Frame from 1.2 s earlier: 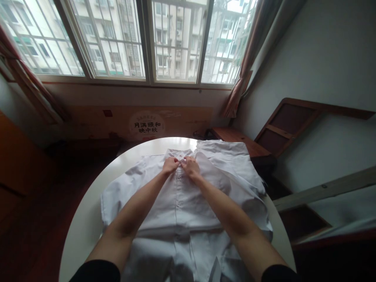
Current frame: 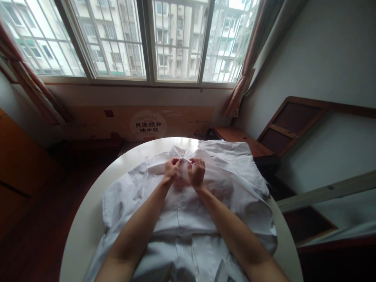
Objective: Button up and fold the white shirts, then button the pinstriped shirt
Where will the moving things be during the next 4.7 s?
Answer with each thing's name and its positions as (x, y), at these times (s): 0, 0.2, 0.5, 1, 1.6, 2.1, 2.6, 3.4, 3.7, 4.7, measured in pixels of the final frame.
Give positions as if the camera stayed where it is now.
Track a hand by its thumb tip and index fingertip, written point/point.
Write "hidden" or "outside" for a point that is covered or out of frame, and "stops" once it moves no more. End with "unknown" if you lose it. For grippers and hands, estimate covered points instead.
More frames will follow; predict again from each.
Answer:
left hand: (181, 160)/(181, 162) (179, 159)/(179, 161) (181, 161)/(181, 162) (180, 160)/(179, 161) (180, 161)/(180, 162) (180, 160)/(180, 162) (181, 161)/(181, 162) (181, 163)/(184, 162) (182, 167)/(187, 162) (180, 168)/(178, 170)
right hand: (192, 162)/(191, 160) (185, 163)/(184, 162) (182, 162)/(181, 162) (181, 163)/(181, 163) (183, 161)/(183, 160) (182, 162)/(180, 161) (182, 161)/(182, 160) (183, 161)/(182, 162) (185, 161)/(182, 163) (184, 176)/(183, 170)

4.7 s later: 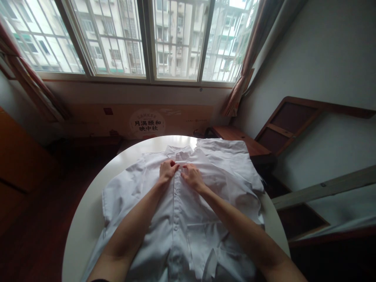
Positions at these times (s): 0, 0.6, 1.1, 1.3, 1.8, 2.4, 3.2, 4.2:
right hand: (182, 173)/(181, 167) (179, 165)/(177, 160) (175, 166)/(173, 167) stops

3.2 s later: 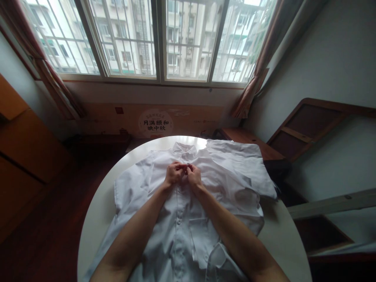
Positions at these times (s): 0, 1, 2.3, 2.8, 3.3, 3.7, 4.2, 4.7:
white button-up shirt: (180, 211) (180, 212) (186, 199) (184, 202) stops
left hand: (185, 169)/(188, 167) (185, 168)/(183, 170) (171, 151)/(170, 146) (181, 182)/(179, 177) (183, 170)/(182, 171) (183, 171)/(182, 172) (182, 169)/(183, 170) (183, 171)/(183, 169)
right hand: (186, 167)/(183, 168) (185, 168)/(183, 169) (225, 139)/(225, 131) (185, 190)/(183, 178) (183, 170)/(181, 170) stops

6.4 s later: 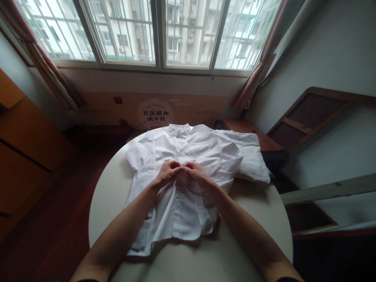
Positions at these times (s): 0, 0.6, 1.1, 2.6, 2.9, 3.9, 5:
white button-up shirt: (180, 182) (181, 182) (181, 182) (180, 174) (181, 174) (181, 166) (180, 165)
left hand: (184, 169)/(181, 169) (184, 169)/(181, 169) (185, 168)/(181, 168) (174, 161)/(172, 159) (175, 171)/(173, 168) (175, 173)/(176, 173) (179, 174)/(177, 175)
right hand: (181, 168)/(182, 171) (185, 167)/(183, 169) (185, 167)/(182, 168) (189, 163)/(190, 162) (194, 191)/(196, 181) (181, 180)/(178, 179) (180, 175)/(177, 176)

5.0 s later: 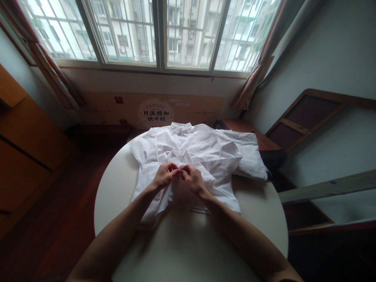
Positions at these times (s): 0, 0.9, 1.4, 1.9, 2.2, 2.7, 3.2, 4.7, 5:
white button-up shirt: (182, 162) (183, 162) (185, 172) (185, 169) (176, 175) (166, 195) (156, 115) (152, 142) (152, 142)
white button-up shirt: (247, 153) (247, 153) (247, 153) (247, 153) (247, 153) (247, 153) (247, 153) (209, 190) (207, 201)
left hand: (181, 170)/(179, 172) (183, 174)/(182, 171) (118, 148)/(117, 148) (177, 163)/(172, 159) (160, 153)/(163, 160) (164, 202)/(177, 184) (135, 111)/(135, 113) unknown
right hand: (182, 171)/(179, 172) (181, 171)/(181, 173) (255, 172)/(253, 178) (199, 176)/(198, 159) (184, 176)/(181, 177) (170, 189)/(169, 189) (208, 174)/(208, 169) (221, 219)/(216, 220) (219, 169)/(225, 163)

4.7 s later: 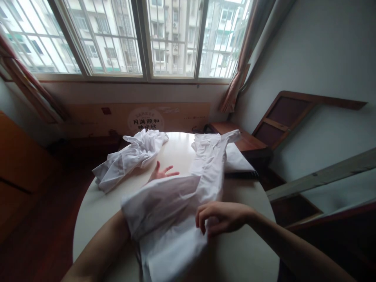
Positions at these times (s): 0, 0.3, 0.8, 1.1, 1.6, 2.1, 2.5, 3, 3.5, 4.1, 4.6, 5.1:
white button-up shirt: (182, 205) (194, 211) (174, 217) (178, 215) (188, 206) (181, 202) (181, 203) (181, 202) stops
right hand: (206, 231)/(202, 231) (206, 174)/(212, 168) (200, 181)/(204, 182) (206, 172)/(204, 170) (231, 152)/(231, 153) (203, 153)/(201, 148) (181, 173)/(184, 170) (183, 157)/(187, 154) unknown

